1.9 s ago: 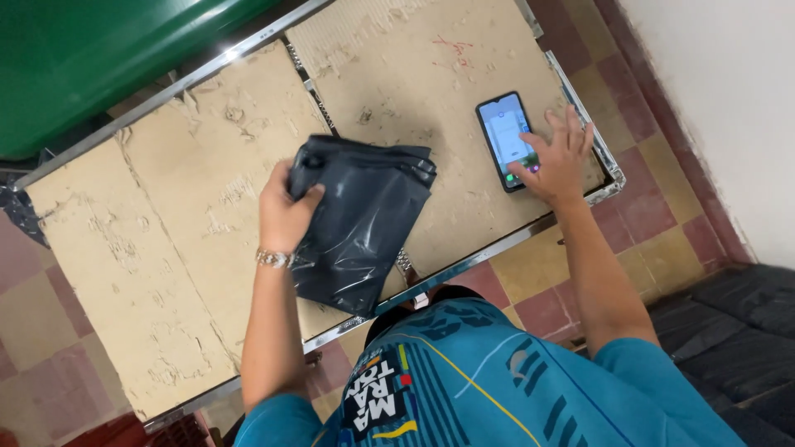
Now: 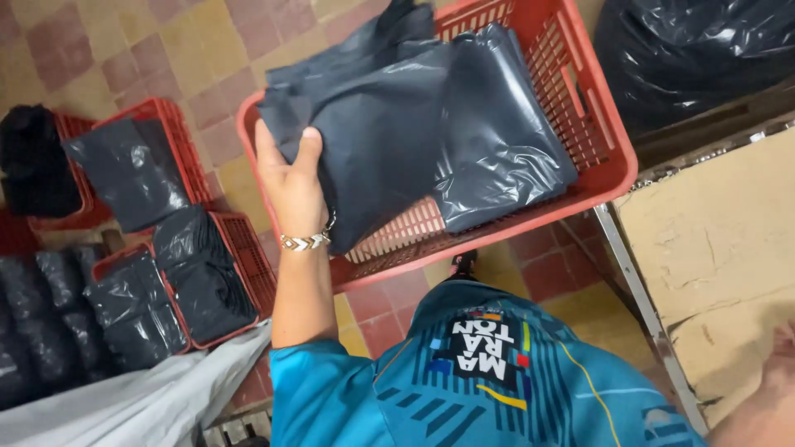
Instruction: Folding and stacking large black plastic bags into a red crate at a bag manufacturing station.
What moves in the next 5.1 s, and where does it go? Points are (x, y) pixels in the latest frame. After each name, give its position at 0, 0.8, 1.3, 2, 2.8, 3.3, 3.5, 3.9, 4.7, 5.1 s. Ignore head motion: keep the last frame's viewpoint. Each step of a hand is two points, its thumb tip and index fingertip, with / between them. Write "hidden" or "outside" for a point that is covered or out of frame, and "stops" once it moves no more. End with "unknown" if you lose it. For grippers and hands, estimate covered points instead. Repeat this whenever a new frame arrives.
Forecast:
folded black plastic bag bundle: (360, 137) (498, 133) stops
left hand: (309, 128)/(285, 101) (328, 152)/(316, 141) (614, 174)/(621, 161) (737, 314)/(752, 308) (778, 264)/(753, 227) outside/(768, 262) (615, 293)/(621, 274) outside (752, 227)/(732, 208) (755, 234)/(740, 220)
right hand: outside/(792, 312) outside outside outside outside outside unknown

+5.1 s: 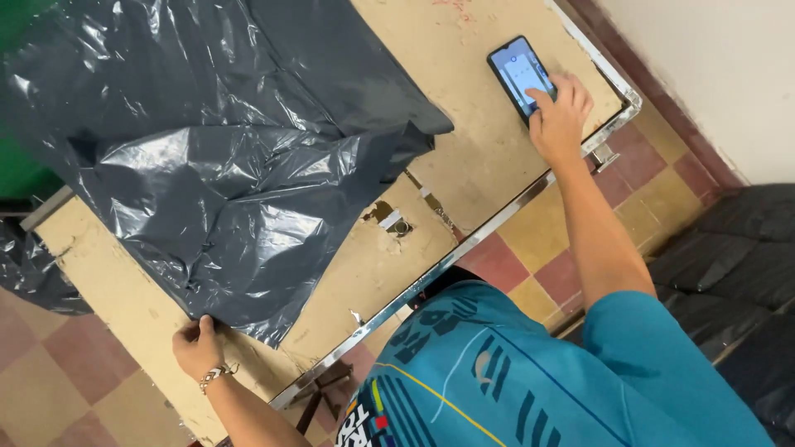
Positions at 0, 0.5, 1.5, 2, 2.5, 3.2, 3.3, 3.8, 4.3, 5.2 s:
black plastic bag bundle: (236, 143) (262, 163) (316, 214) (309, 180) (305, 154) (302, 158) (303, 167) (300, 199) (299, 205) (314, 176)
left hand: (204, 317)/(198, 324) (217, 306)/(205, 325) (217, 301)/(213, 312) (186, 164)/(155, 147) (170, 129)/(111, 106) (450, 188)/(436, 182) (452, 210)/(438, 201) (379, 329)/(331, 312) (363, 341)/(316, 314) (330, 226)/(299, 198)
right hand: (548, 112)/(530, 93) (439, 162)/(446, 118) (420, 246)/(421, 239) (411, 110)/(408, 114) (459, 210)/(474, 171) (570, 119)/(553, 105) (556, 143)/(552, 134) (487, 211)/(506, 204) (509, 188)/(513, 175) (348, 197)/(343, 182)

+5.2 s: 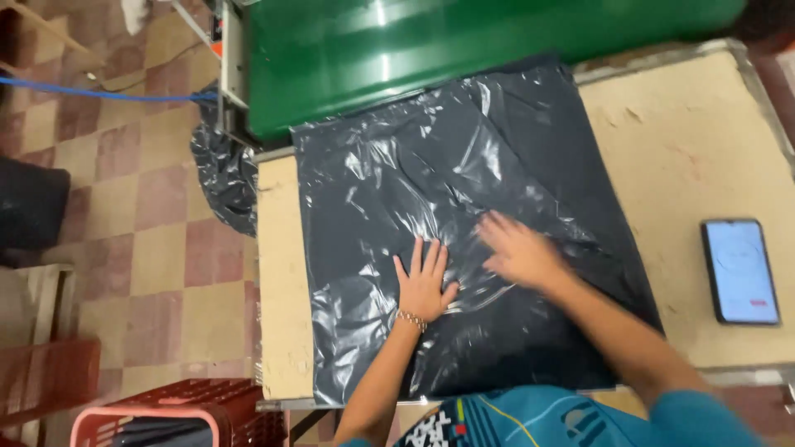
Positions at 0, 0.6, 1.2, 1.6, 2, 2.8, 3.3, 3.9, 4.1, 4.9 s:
black plastic bag bundle: (466, 236) (460, 236) (457, 235) (471, 265) (466, 270) (475, 260) (487, 274) (480, 295) (483, 294) (487, 297)
left hand: (456, 285)/(445, 249) (439, 219)/(425, 190) (340, 155)/(378, 168) (292, 206)/(307, 208) (381, 190)/(373, 170) (431, 204)/(419, 173) (321, 209)/(324, 198) (321, 364)/(325, 358) (355, 370)/(345, 347) (402, 288)/(374, 255)
right hand: (483, 268)/(484, 253) (545, 106)/(578, 81) (546, 92)/(559, 59) (609, 208)/(594, 209) (488, 175)/(481, 156) (458, 192)/(458, 168) (581, 151)/(572, 142) (655, 327)/(643, 328) (602, 338)/(610, 309) (520, 249)/(536, 213)

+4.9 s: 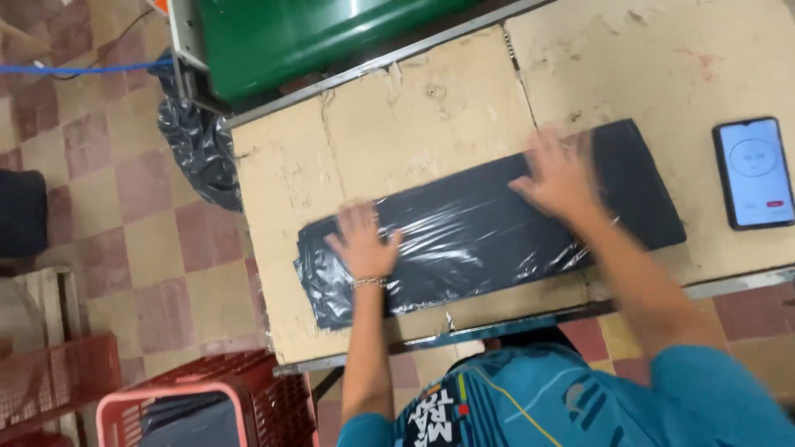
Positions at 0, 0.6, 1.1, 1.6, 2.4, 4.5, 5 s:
black plastic bag bundle: (487, 226) (487, 225) (533, 194) (528, 205) (222, 305) (207, 387) (207, 387)
black plastic bag bundle: hidden hidden hidden hidden hidden (423, 107) (431, 194)
left hand: (399, 229)/(365, 198) (440, 334)/(427, 323) (463, 231)/(455, 227) (530, 160)/(510, 136) outside (352, 222)/(373, 217) (295, 369)/(299, 368)
right hand: (518, 172)/(533, 130) (439, 328)/(437, 308) (579, 259)/(538, 264) (598, 243)/(620, 227) (225, 417)/(203, 391) (512, 192)/(490, 194) (651, 342)/(657, 338)

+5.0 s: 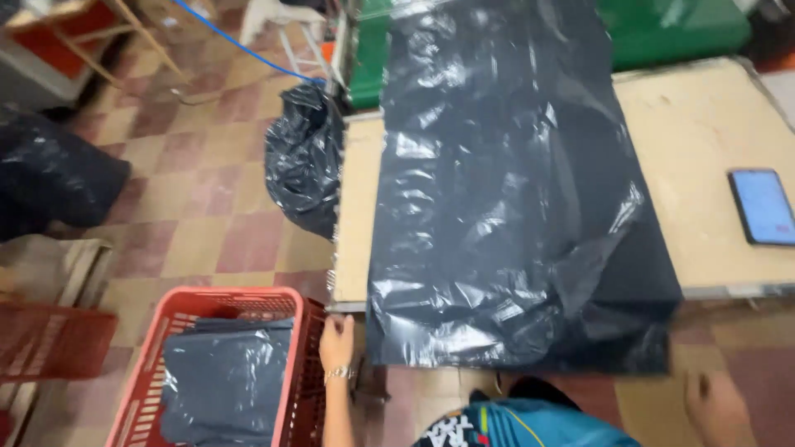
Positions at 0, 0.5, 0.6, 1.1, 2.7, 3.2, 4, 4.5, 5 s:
black plastic bag bundle: (509, 186) (511, 187) (511, 185) (512, 183) (539, 163) (530, 138) (531, 175) (531, 179) (527, 191)
left hand: (352, 314)/(352, 320) (384, 291)/(366, 288) (376, 297)/(370, 298) (368, 310)/(367, 314) (376, 123)/(381, 125) (403, 225)/(392, 242) (422, 276)/(405, 269) (462, 260)/(438, 231) (467, 196)/(452, 167)
right hand: (693, 364)/(698, 363) (643, 287)/(659, 283) (656, 288)/(669, 290) (676, 322)/(676, 319) (758, 127)/(750, 89) (679, 215)/(683, 236) (664, 278)/(684, 272) (584, 251)/(597, 217) (557, 184)/(565, 157)

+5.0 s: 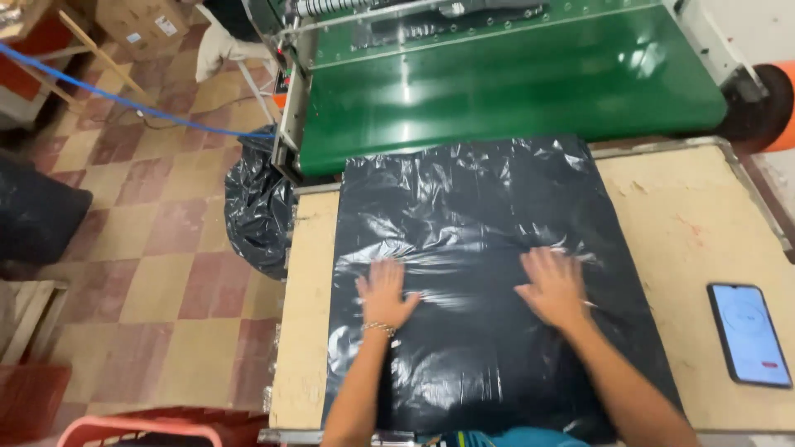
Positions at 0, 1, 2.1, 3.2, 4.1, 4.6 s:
black plastic bag bundle: (484, 286) (485, 260) (492, 267) (487, 299) (487, 307) (494, 315)
left hand: (419, 292)/(402, 258) (405, 205)/(385, 186) (329, 196)/(377, 207) (377, 242)/(378, 240) (444, 231)/(438, 205) (357, 240)/(359, 233)
right hand: (516, 283)/(525, 252) (545, 178)/(568, 154) (622, 227)/(614, 226) (561, 187)/(581, 158) (468, 238)/(472, 211) (587, 227)/(584, 214)

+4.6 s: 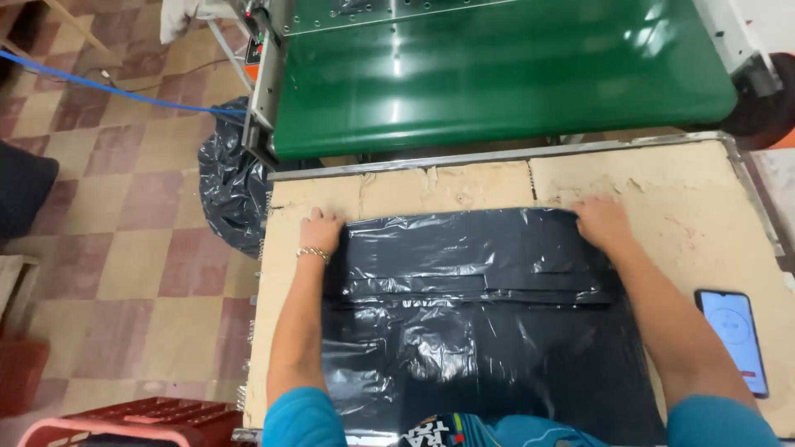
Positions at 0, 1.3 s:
left hand: (338, 229)/(340, 222) (401, 355)/(391, 326)
right hand: (578, 221)/(576, 207) (508, 346)/(518, 315)

